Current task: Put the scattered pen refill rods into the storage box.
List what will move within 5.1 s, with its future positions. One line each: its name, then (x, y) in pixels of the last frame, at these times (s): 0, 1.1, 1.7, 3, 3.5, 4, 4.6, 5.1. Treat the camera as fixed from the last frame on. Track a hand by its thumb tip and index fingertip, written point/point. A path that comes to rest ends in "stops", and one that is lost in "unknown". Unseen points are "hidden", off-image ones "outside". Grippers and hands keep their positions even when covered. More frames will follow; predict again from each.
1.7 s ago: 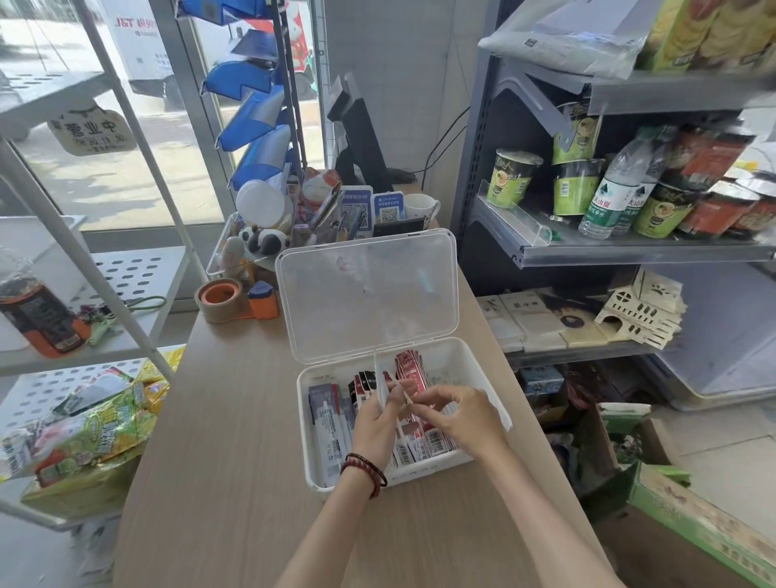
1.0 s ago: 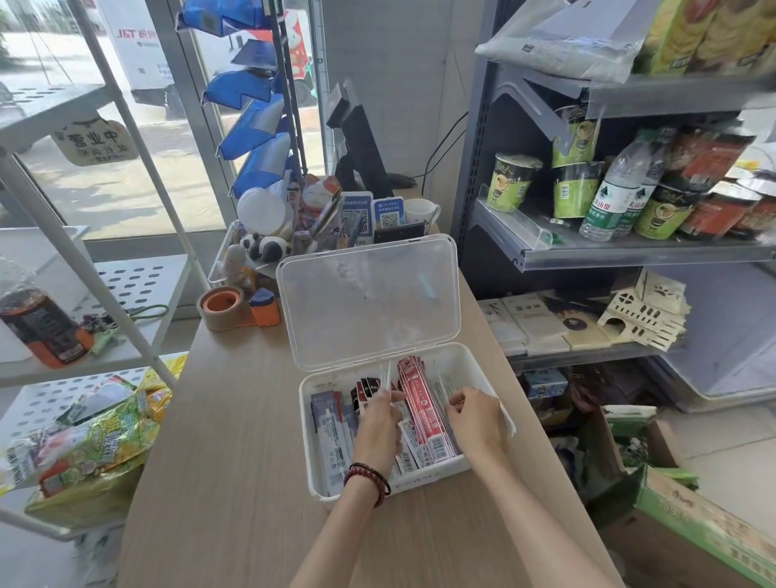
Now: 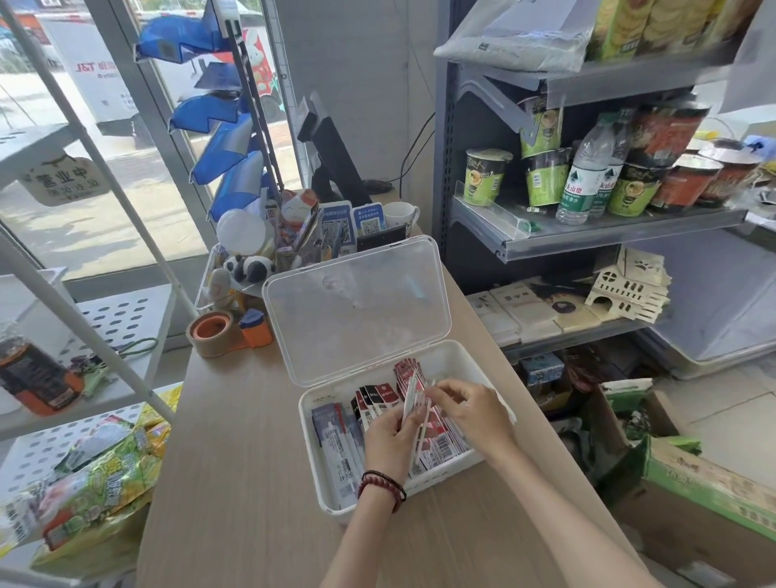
bunch of clear pen refills: (413, 402) (393, 396) (396, 404) (391, 404) (398, 400) (391, 405) (384, 403) (388, 409)
clear pen refill rod: (424, 418) (444, 394) hidden hidden hidden hidden hidden hidden
clear pen refill rod: hidden hidden hidden hidden (413, 403) (439, 374) (448, 397) hidden
left hand: (427, 403)/(435, 413) (404, 401)/(413, 398) (408, 400)/(416, 406) (402, 396)/(411, 393) (411, 399)/(422, 389) (400, 392)/(413, 385) (388, 388)/(401, 376) (390, 390)/(403, 383)
right hand: (424, 385)/(425, 397) (453, 401)/(441, 392) (406, 416)/(420, 412) (418, 395)/(424, 400) (412, 410)/(421, 398) (435, 382)/(438, 380) (458, 403)/(452, 400) (413, 403)/(421, 405)

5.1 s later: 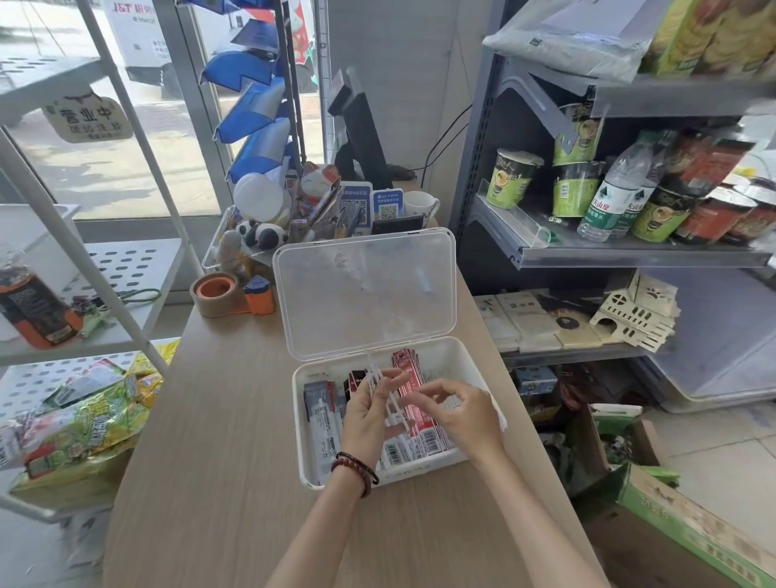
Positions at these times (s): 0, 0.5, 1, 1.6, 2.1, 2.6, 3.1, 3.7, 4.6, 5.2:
clear pen refill rod: hidden (402, 384) (436, 367) (436, 386) (442, 393) hidden hidden hidden hidden hidden
clear pen refill rod: hidden hidden hidden hidden hidden hidden hidden (382, 372) (426, 368) (436, 385)
left hand: (387, 378)/(401, 372) (401, 381)/(411, 368) (385, 374)/(405, 381) (392, 376)/(393, 397) (392, 388)/(407, 381) (394, 378)/(408, 379) (406, 384)/(412, 383) (401, 384)/(411, 381) (393, 383)/(384, 362) (397, 385)/(379, 379)
right hand: (408, 393)/(415, 397) (406, 406)/(412, 405) (432, 380)/(436, 387) (442, 398)/(441, 408) (448, 404)/(447, 414) (436, 387)/(440, 395) (397, 415)/(409, 406) (402, 406)/(410, 409) (435, 378)/(433, 383) (453, 400)/(449, 398)

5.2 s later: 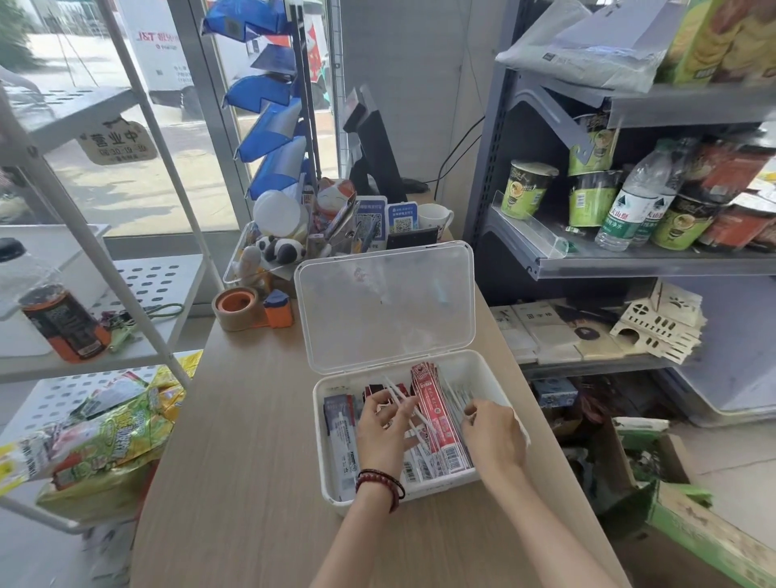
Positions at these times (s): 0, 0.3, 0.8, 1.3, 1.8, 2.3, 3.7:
bunch of clear pen refills: (405, 409) (405, 404) (412, 402) (422, 407) (411, 404) (412, 406) hidden
clear pen refill rod: hidden hidden hidden (436, 400) (461, 400) (456, 403) hidden
left hand: (417, 399)/(399, 393) (415, 400)/(400, 390) (422, 401)/(414, 390) (432, 408)/(432, 400) (416, 399)/(415, 387) (418, 400)/(416, 395) (418, 415)/(420, 407)
right hand: (473, 414)/(469, 412) (489, 421)/(478, 420) (438, 398)/(439, 405) (431, 411)/(438, 403) (468, 413)/(464, 401) (453, 402)/(452, 406) (461, 402)/(455, 399)

